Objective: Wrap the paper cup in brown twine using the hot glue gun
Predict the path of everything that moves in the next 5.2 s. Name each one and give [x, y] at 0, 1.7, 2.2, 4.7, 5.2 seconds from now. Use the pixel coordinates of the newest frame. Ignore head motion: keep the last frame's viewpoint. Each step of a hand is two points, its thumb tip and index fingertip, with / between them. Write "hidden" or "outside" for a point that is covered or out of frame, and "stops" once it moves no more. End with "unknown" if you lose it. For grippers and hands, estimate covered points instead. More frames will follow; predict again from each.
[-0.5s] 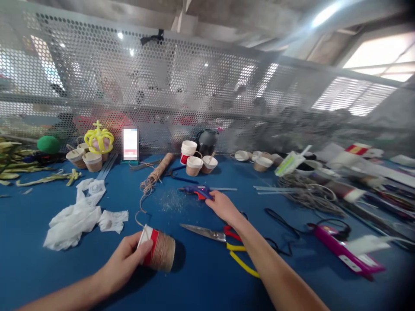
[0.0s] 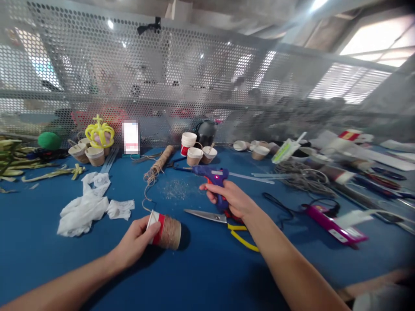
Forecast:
blue hot glue gun: [214, 180] [197, 231] [198, 232] [202, 232] [200, 238]
right hand: [206, 185]/[206, 190] [192, 238]/[192, 242] [198, 239]/[194, 242] [204, 241]/[191, 239] [199, 242]/[195, 247]

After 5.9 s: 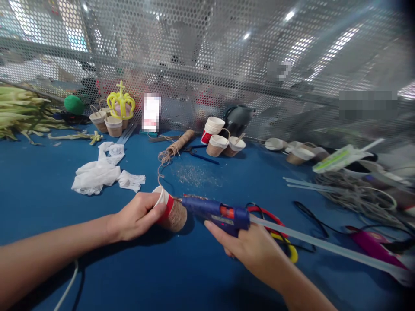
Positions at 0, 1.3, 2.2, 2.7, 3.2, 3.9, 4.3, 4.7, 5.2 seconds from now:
blue hot glue gun: [219, 213] [219, 217] [221, 224] [218, 230] [215, 232] [211, 237] [217, 228] [217, 220] [218, 207]
left hand: [166, 202]/[168, 218] [166, 201]/[171, 214] [166, 199]/[170, 214] [167, 196]/[178, 208] [169, 194]/[178, 208] [167, 194]/[171, 212] [167, 195]/[172, 209] [166, 199]/[164, 216] [166, 200]/[165, 217]
right hand: [215, 222]/[203, 229] [227, 235]/[203, 236] [233, 238]/[201, 235] [218, 239]/[208, 238] [211, 232]/[206, 245] [209, 235]/[205, 246] [212, 227]/[206, 236] [209, 226]/[203, 225] [207, 218]/[208, 221]

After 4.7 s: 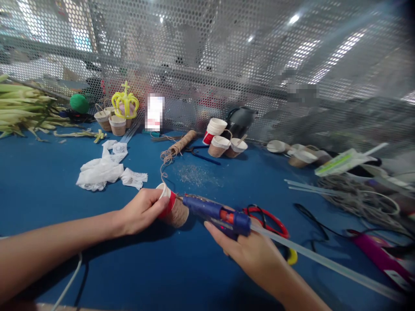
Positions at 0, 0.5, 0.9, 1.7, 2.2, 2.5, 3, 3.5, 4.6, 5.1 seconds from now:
red and white paper cup partly wrapped in twine: [172, 207] [172, 208] [170, 205] [175, 219] [176, 222] [178, 225] [180, 226] [180, 224] [171, 204] [173, 204]
blue hot glue gun: [219, 216] [220, 204] [239, 165] [228, 179] stops
strand of brown twine: [161, 173] [161, 173] [161, 173] [164, 177] [185, 194] [184, 195] [184, 193] [184, 194] [173, 177] [173, 177]
left hand: [168, 196]/[166, 213] [169, 197]/[168, 214] [166, 193]/[168, 206] [171, 209]/[166, 224] [175, 202]/[173, 216] [176, 206]/[175, 220] [172, 211]/[174, 226] [171, 213]/[170, 229] [168, 188]/[174, 199] [172, 216]/[179, 202]
right hand: [211, 223]/[205, 222] [209, 216]/[209, 219] [232, 168]/[233, 178] [162, 180]/[155, 190] [184, 181]/[181, 188] [183, 182]/[180, 190] [179, 189]/[176, 198] [179, 191]/[178, 201] [180, 197]/[177, 195] [185, 192]/[180, 201]

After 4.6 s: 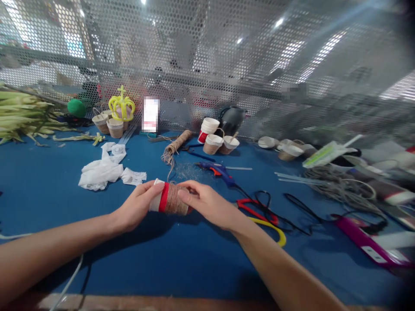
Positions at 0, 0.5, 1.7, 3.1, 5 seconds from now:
red and white paper cup partly wrapped in twine: [170, 198] [172, 198] [173, 199] [175, 222] [166, 199]
blue hot glue gun: [220, 172] [220, 172] [220, 172] [220, 172] [209, 208]
strand of brown twine: [171, 173] [171, 173] [171, 173] [172, 182] [165, 172]
left hand: [166, 183]/[173, 193] [171, 208]/[177, 196] [172, 209]/[179, 201] [177, 207]/[170, 219] [167, 183]/[167, 198]
right hand: [178, 191]/[175, 190] [183, 186]/[179, 195] [181, 191]/[177, 194] [174, 192]/[168, 191] [202, 212]/[198, 215]

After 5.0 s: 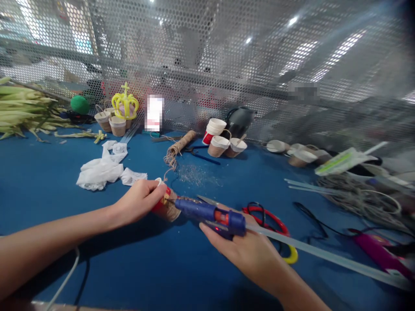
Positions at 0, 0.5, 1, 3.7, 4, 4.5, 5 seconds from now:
blue hot glue gun: [213, 217] [211, 218] [210, 220] [209, 221] [207, 225] [213, 215] [213, 215]
left hand: [168, 187]/[167, 202] [167, 187]/[167, 204] [167, 187]/[165, 206] [165, 188]/[165, 205] [166, 188]/[166, 206] [164, 189]/[154, 207] [164, 192]/[152, 208]
right hand: [204, 221]/[200, 224] [203, 223]/[203, 229] [204, 223]/[202, 230] [202, 226]/[206, 234] [202, 229]/[207, 237] [207, 228]/[201, 226] [207, 228]/[201, 230]

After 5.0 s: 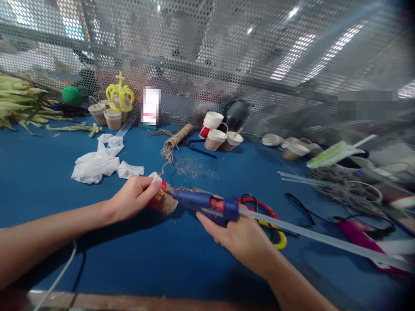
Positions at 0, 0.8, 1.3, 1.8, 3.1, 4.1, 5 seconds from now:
blue hot glue gun: [209, 205] [210, 205] [209, 204] [206, 215] hidden [204, 215] [215, 191]
left hand: [161, 183]/[149, 199] [161, 183]/[151, 200] [160, 184]/[150, 201] [162, 181]/[161, 199] stops
right hand: [202, 217]/[197, 220] [202, 212]/[197, 216] [201, 211]/[197, 215] [200, 218]/[207, 229] unknown

